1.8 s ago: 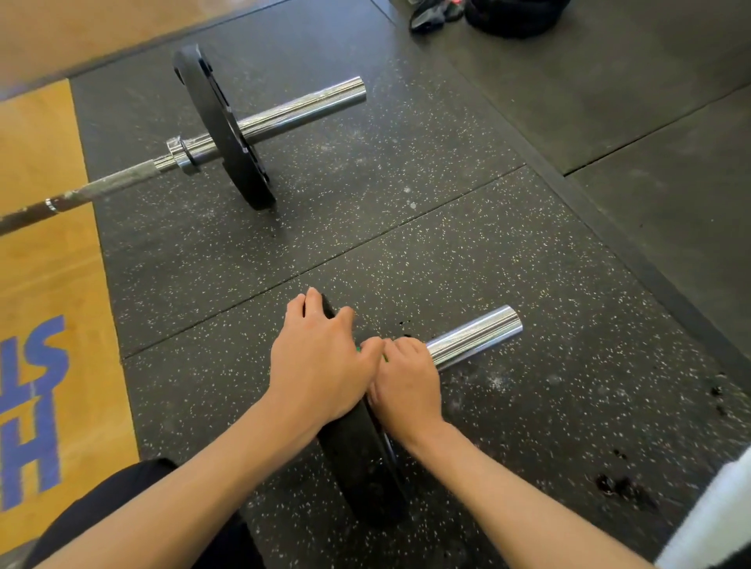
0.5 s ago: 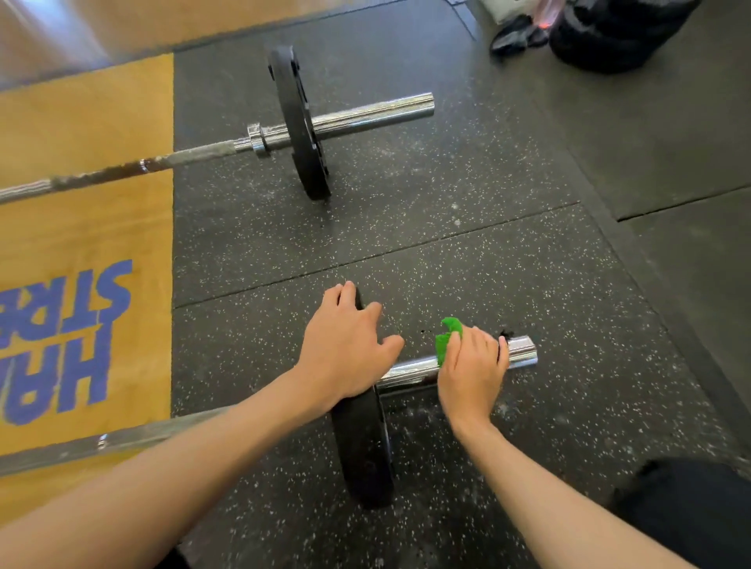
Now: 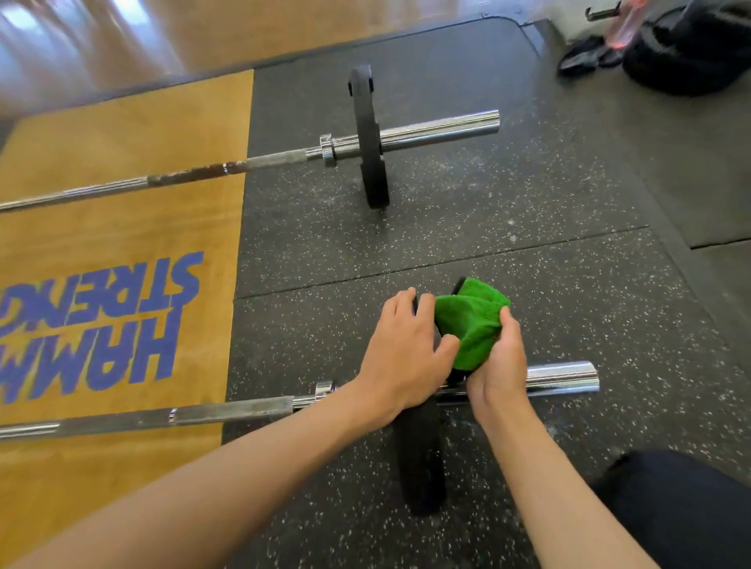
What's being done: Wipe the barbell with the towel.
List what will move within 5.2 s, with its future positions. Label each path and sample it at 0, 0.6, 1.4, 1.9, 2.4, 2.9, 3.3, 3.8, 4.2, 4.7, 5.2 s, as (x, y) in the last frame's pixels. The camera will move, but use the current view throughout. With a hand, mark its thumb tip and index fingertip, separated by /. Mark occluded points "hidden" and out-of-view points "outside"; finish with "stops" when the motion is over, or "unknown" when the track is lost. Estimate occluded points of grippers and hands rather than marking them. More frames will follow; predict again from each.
green towel with black trim: (472, 321) (380, 271) (354, 393) (340, 372) (349, 373) (340, 383) (340, 373) (338, 383) (338, 382) (338, 381) (332, 380)
left hand: (446, 333)/(432, 320) (278, 419)/(284, 359) (308, 428)/(307, 376) (311, 415)/(315, 379) (307, 413)/(309, 398) (307, 410)/(315, 387) (308, 410)/(316, 383) stops
right hand: (500, 310)/(472, 307) (423, 264)/(393, 230) (366, 396)/(355, 395) (345, 368)/(346, 380) (355, 384)/(357, 379) (353, 410)/(348, 373) (354, 365)/(353, 383) (348, 406)/(348, 377) (342, 350)/(358, 370) (333, 397)/(351, 371) (337, 355)/(345, 374)

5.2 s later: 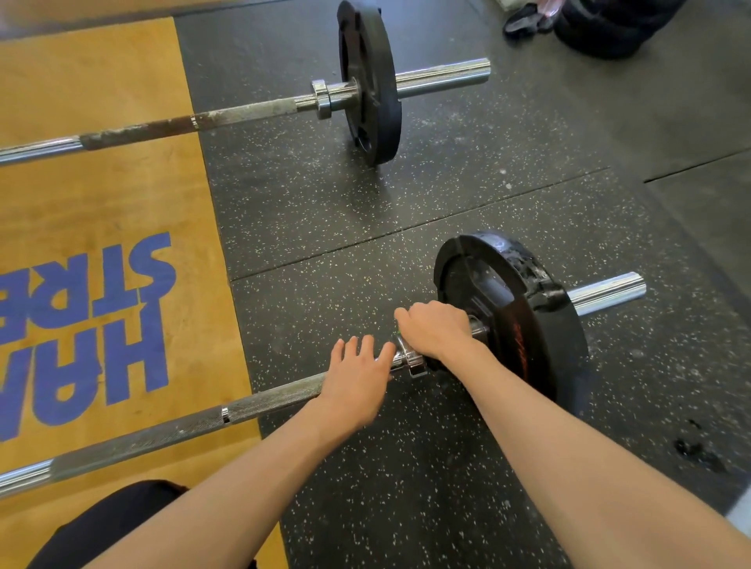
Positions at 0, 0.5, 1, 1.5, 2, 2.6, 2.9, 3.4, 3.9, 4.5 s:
green towel with black trim: (415, 331) (407, 332) (400, 332) (388, 337) (422, 329) (418, 336) (413, 338) (404, 342) (397, 330) (395, 325)
left hand: (381, 375)/(384, 341) (386, 372)/(386, 342) (387, 373)/(386, 340) (371, 381)/(383, 330) (384, 371)/(383, 341) (379, 375)/(385, 339) (380, 371)/(383, 338) (365, 384)/(380, 330) stops
right hand: (407, 307)/(413, 327) (418, 306)/(427, 331) (409, 330)/(403, 332) (400, 333)/(399, 345) (434, 323)/(435, 338) (419, 362)/(420, 326) (422, 305)/(429, 340) (404, 355)/(397, 332) (404, 337)/(401, 336) (397, 306)/(403, 330)

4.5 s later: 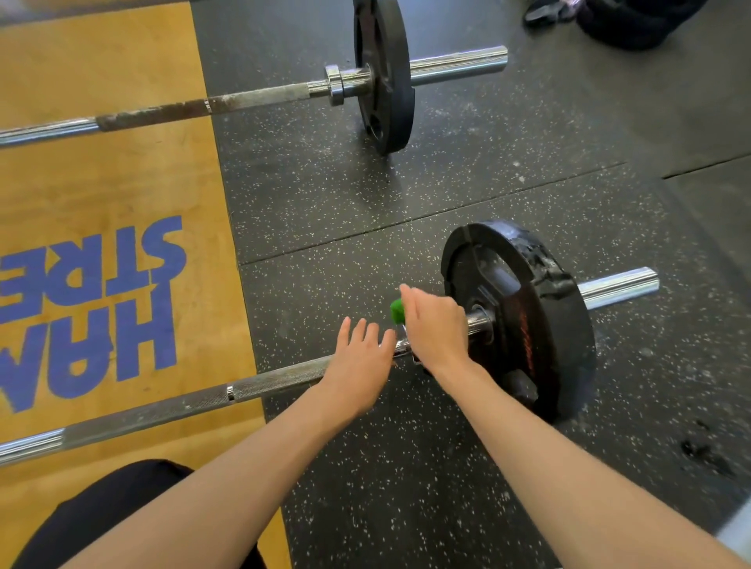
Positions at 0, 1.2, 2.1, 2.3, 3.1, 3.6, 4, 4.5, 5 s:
green towel with black trim: (400, 312) (421, 311) (409, 317) (400, 316) (358, 368) (332, 401) (354, 394) (369, 385) (350, 403)
left hand: (366, 371)/(383, 328) (340, 365)/(342, 344) (333, 365)/(340, 343) (322, 378)/(330, 345) (308, 382)/(289, 356) (292, 385)/(274, 358) (273, 390)/(254, 372) (271, 394)/(246, 381) (272, 394)/(251, 380)
right hand: (403, 293)/(408, 318) (434, 299)/(432, 312) (406, 284)/(420, 320) (399, 286)/(412, 318) (330, 361)/(333, 331) (297, 368)/(319, 354) (338, 337)/(354, 354) (358, 340)/(364, 347) (320, 344)/(331, 349)

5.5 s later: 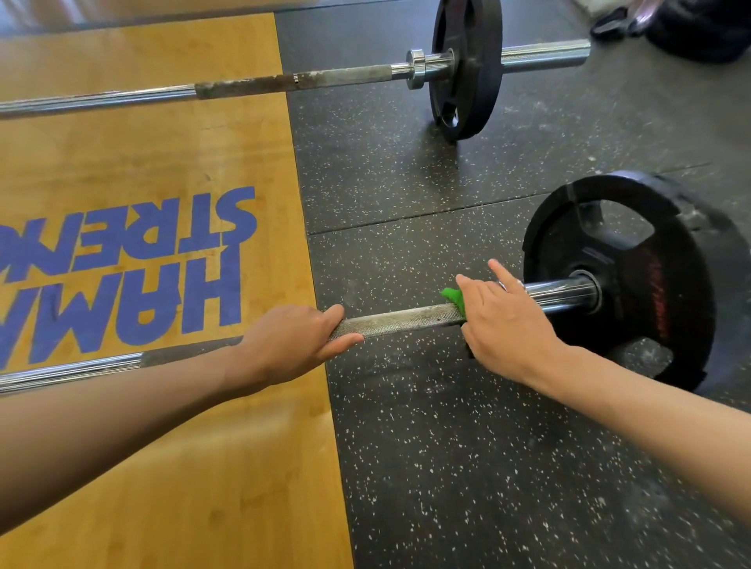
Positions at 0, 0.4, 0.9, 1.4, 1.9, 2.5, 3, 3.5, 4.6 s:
green towel with black trim: (455, 302) (445, 306) (431, 312) (370, 315) (364, 315) (390, 310) (379, 314) (377, 312) (322, 324)
left hand: (359, 337)/(328, 327) (358, 334)/(329, 326) (360, 336)/(328, 328) (361, 336)/(328, 328) (360, 337)/(328, 329) (359, 346)/(325, 328) (297, 350)/(268, 336) (294, 349)/(278, 333) (298, 350)/(266, 341)
right hand: (471, 316)/(470, 287) (443, 297)/(455, 307) (430, 306)/(437, 305) (375, 311)/(378, 317) (375, 312)/(374, 317) (399, 303)/(399, 316) (388, 311)/(391, 318) (311, 339)/(308, 338) (332, 331)/(325, 318)

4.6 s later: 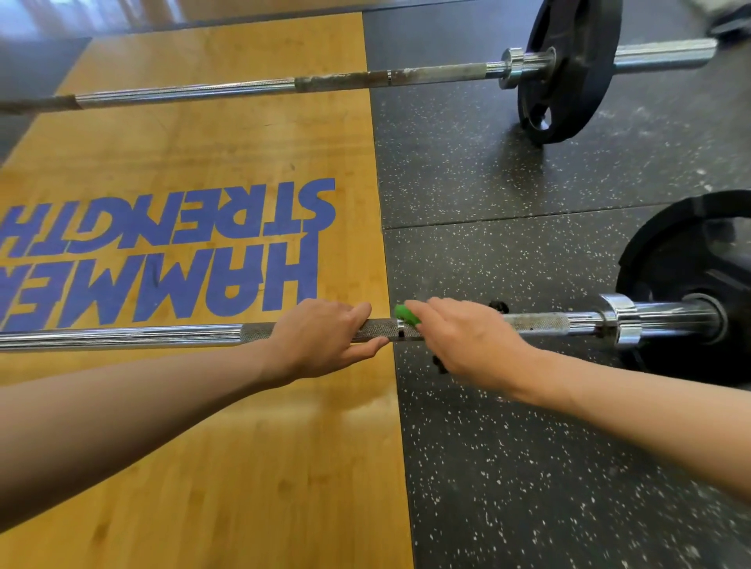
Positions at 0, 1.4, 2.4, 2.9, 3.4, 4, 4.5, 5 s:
green towel with black trim: (410, 316) (382, 312) (391, 308) (394, 321) (297, 325) (253, 315) (315, 327) (297, 349)
left hand: (386, 338)/(352, 326) (257, 340)/(264, 316) (242, 342)/(235, 337) (244, 343)/(238, 340) (238, 343)/(223, 339) (226, 344)/(217, 337) stops
right hand: (421, 324)/(411, 311) (381, 302)/(392, 312) (397, 297)/(400, 323) (396, 311)/(408, 322) (300, 330)/(314, 322) (259, 310)/(268, 331) (329, 312)/(332, 335) (316, 321)/(314, 334)

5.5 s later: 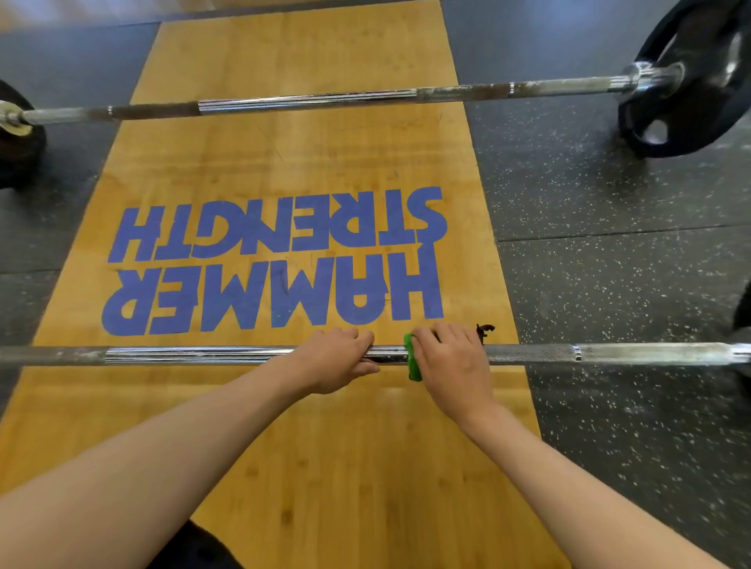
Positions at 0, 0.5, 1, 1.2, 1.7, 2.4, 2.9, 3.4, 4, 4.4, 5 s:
green towel with black trim: (414, 357) (376, 341) (414, 367) (421, 334) (404, 377) (390, 379) (366, 348) (341, 371) (365, 383) (387, 380) (383, 379)
left hand: (377, 365)/(362, 351) (371, 360)/(356, 348) (370, 362)/(358, 348) (354, 359)/(346, 342) (347, 364)/(328, 352) (303, 373)/(299, 345) (260, 372)/(269, 333) (208, 362)/(236, 331) (218, 357)/(245, 327) (220, 356)/(247, 327) (222, 355)/(251, 329)
right hand: (415, 336)/(420, 338) (391, 342)/(384, 338) (435, 333)/(430, 340) (359, 334)/(368, 351) (426, 334)/(415, 347) (403, 329)/(401, 353) (349, 334)/(361, 352) (352, 323)/(353, 356) (364, 324)/(370, 355) (400, 329)/(401, 358) (399, 334)/(395, 356)

